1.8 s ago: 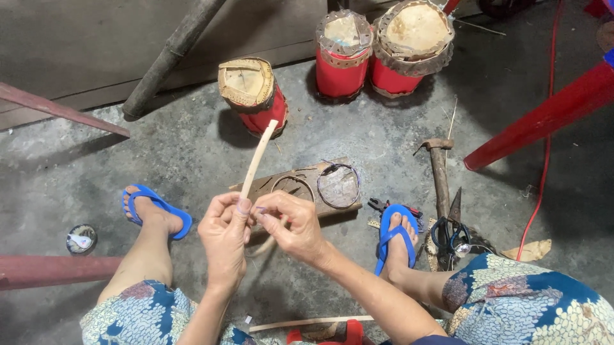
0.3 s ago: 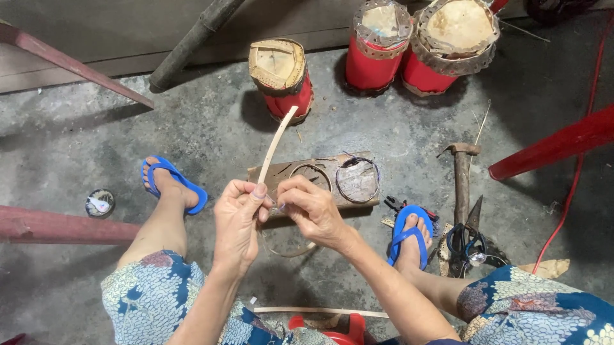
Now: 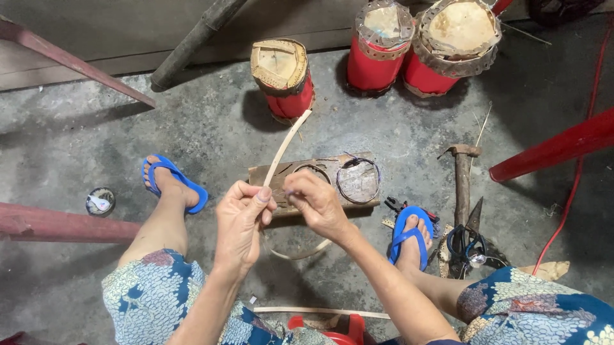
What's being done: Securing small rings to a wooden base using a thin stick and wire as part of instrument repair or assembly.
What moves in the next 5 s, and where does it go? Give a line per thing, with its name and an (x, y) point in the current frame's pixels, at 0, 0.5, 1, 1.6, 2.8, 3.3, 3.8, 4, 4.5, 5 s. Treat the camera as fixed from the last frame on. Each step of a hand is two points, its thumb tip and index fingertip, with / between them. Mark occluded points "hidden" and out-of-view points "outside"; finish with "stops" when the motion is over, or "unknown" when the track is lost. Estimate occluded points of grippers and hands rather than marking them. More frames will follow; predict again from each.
thin flexible bamboo strip: (268, 182) (313, 218) (330, 241) (267, 185) (274, 184) (280, 194) (321, 233) (323, 238) (323, 226) (289, 195)
purple tying string: (275, 196) (298, 204) (303, 221) (269, 202) (275, 202) (286, 198) (306, 203) (307, 210) (316, 215) (282, 203)
left hand: (268, 185)/(261, 191) (311, 222)/(301, 225) (329, 241)/(315, 243) (265, 184)/(261, 182) (273, 187)/(270, 188) (275, 198)/(277, 196) (319, 236)/(315, 235) (333, 240)/(326, 237) (317, 237)/(319, 227) (274, 213)/(275, 195)
right hand: (286, 194)/(286, 197) (295, 186)/(301, 187) (294, 193)/(299, 196) (285, 199)/(285, 204) (284, 205)/(282, 211) (301, 184)/(301, 189) (308, 175)/(310, 180) (306, 177)/(307, 181) (300, 177)/(300, 182) (283, 199)/(285, 197)

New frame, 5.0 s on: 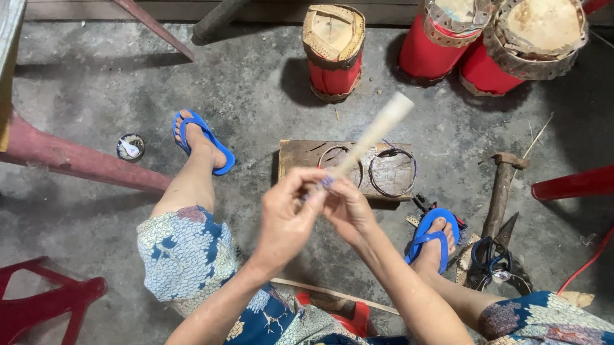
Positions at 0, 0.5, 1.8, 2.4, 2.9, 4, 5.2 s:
thin flexible bamboo strip: (334, 176) (319, 170) (316, 161) (264, 195) (269, 190) (330, 166) (345, 173)
purple tying string: (325, 183) (320, 178) (313, 170) (338, 188) (335, 186) (328, 176) (338, 180)
left hand: (320, 193)/(326, 174) (305, 182)/(310, 176) (318, 170)/(315, 164) (328, 199)/(330, 193) (332, 187)/(340, 179) (329, 179)/(328, 170) (334, 186)/(339, 174)
right hand: (323, 179)/(324, 177) (339, 182)/(333, 188) (307, 196)/(312, 172) (343, 172)/(343, 176) (357, 166)/(365, 149) (335, 189)/(332, 186) (353, 195)/(347, 201)

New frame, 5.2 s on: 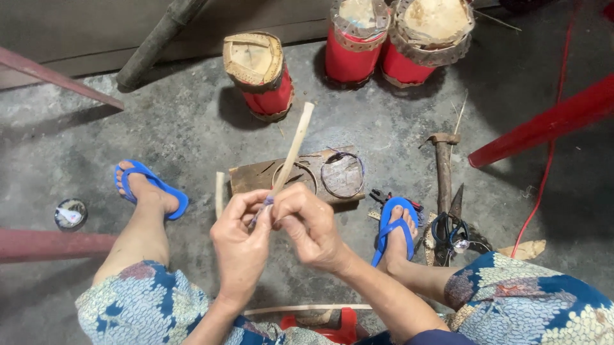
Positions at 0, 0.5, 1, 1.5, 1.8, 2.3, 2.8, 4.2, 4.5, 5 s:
thin flexible bamboo strip: (273, 194) (278, 199) (280, 205) (277, 210) (278, 211) (282, 207) (307, 195) (254, 158) (257, 159) (270, 161)
purple tying string: (268, 202) (279, 206) (279, 211) (276, 213) (276, 215) (280, 212) (303, 201) (254, 166) (256, 166) (271, 162)
left hand: (270, 207)/(272, 194) (278, 210)/(277, 197) (279, 215)/(277, 200) (277, 219)/(274, 203) (278, 220)/(278, 207) (285, 217)/(283, 206) (305, 208)/(305, 193) (257, 170)/(255, 160) (255, 171)/(249, 163) (263, 168)/(256, 158)
right hand: (279, 214)/(277, 221) (298, 196)/(301, 193) (296, 201)/(293, 209) (295, 202)/(290, 204) (289, 207)/(284, 208) (295, 201)/(291, 204) (309, 187)/(312, 195) (279, 169)/(285, 163) (270, 179)/(287, 160) (278, 172)/(297, 158)

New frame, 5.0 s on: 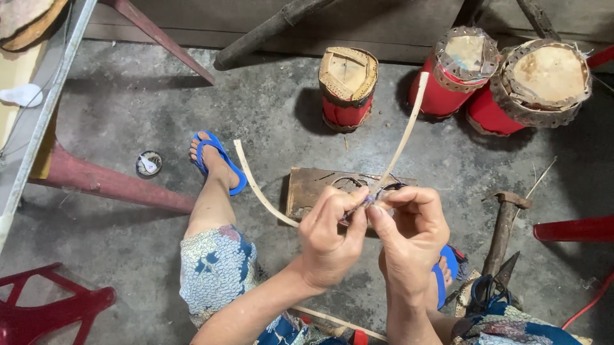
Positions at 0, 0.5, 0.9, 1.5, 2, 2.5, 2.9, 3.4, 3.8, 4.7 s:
thin flexible bamboo strip: (369, 196) (365, 192) (363, 197) (307, 212) (315, 213) (383, 192) (371, 181) (359, 185) (307, 165) (342, 229)
purple tying string: (370, 198) (365, 192) (371, 195) hidden hidden (378, 195) (366, 185) (356, 186) (304, 149) (291, 179)
left hand: (363, 203)/(361, 193) (359, 195)/(359, 192) (362, 194)/(365, 196) (368, 189)/(370, 192) (360, 188)/(371, 185) (374, 198)/(375, 198) (370, 195)/(363, 187) (355, 182)/(358, 180) (304, 150)/(314, 164) (285, 143)/(297, 132)
right hand: (371, 207)/(394, 201) (363, 203)/(386, 199) (371, 196)/(395, 192) (372, 187)/(370, 184) (379, 187)/(376, 192) (391, 205)/(388, 210) (467, 186)/(473, 183) (424, 187)/(421, 187) (437, 175)/(438, 173) (400, 179)/(423, 156)

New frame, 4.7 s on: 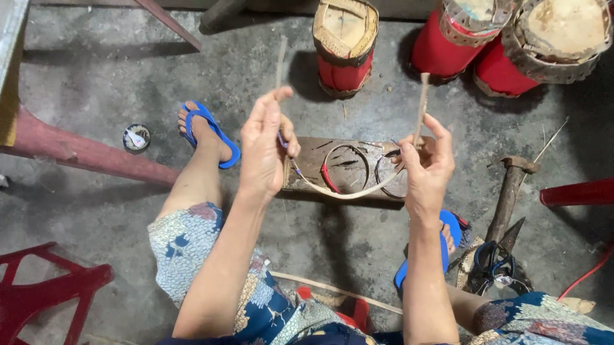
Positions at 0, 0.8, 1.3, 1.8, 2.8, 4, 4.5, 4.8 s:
thin flexible bamboo strip: (341, 196) (348, 198) (350, 198) (355, 203) (359, 207) (350, 195) stops
left hand: (274, 101)/(287, 89) (325, 156)/(326, 134) (332, 154)/(338, 137) (338, 132)/(341, 132) (355, 154)/(364, 144) (332, 167)/(324, 162) (328, 170)/(326, 160) (326, 167)/(316, 153)
right hand: (404, 142)/(430, 114) (372, 156)/(369, 138) (368, 156)/(365, 140) (367, 151)/(356, 147) (373, 152)/(365, 135) (371, 158)/(374, 158) stops

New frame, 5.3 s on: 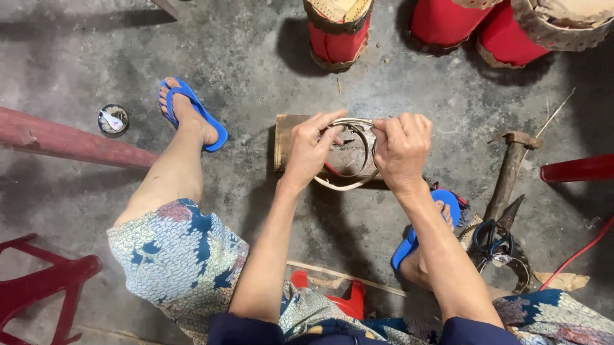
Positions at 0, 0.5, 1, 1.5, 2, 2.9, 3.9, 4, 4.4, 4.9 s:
thin flexible bamboo strip: (341, 188) (341, 198) (342, 212) (343, 208) (344, 180) (344, 181) (357, 230) stops
left hand: (342, 127)/(349, 110) (328, 133)/(337, 122) (347, 143)/(353, 131) (343, 141)/(350, 142) (326, 159)/(317, 147) (324, 161)/(316, 148) (352, 152)/(363, 146) (354, 148)/(364, 142) (350, 148)/(360, 143) (341, 143)/(357, 145)
right hand: (375, 123)/(380, 126) (380, 128)/(387, 134) (373, 136)/(382, 139) (371, 139)/(376, 140) (371, 153)/(374, 151) (370, 154)/(373, 155) (376, 150)/(400, 142) (377, 154)/(381, 143) (378, 153)/(371, 154) (374, 160)/(365, 160)

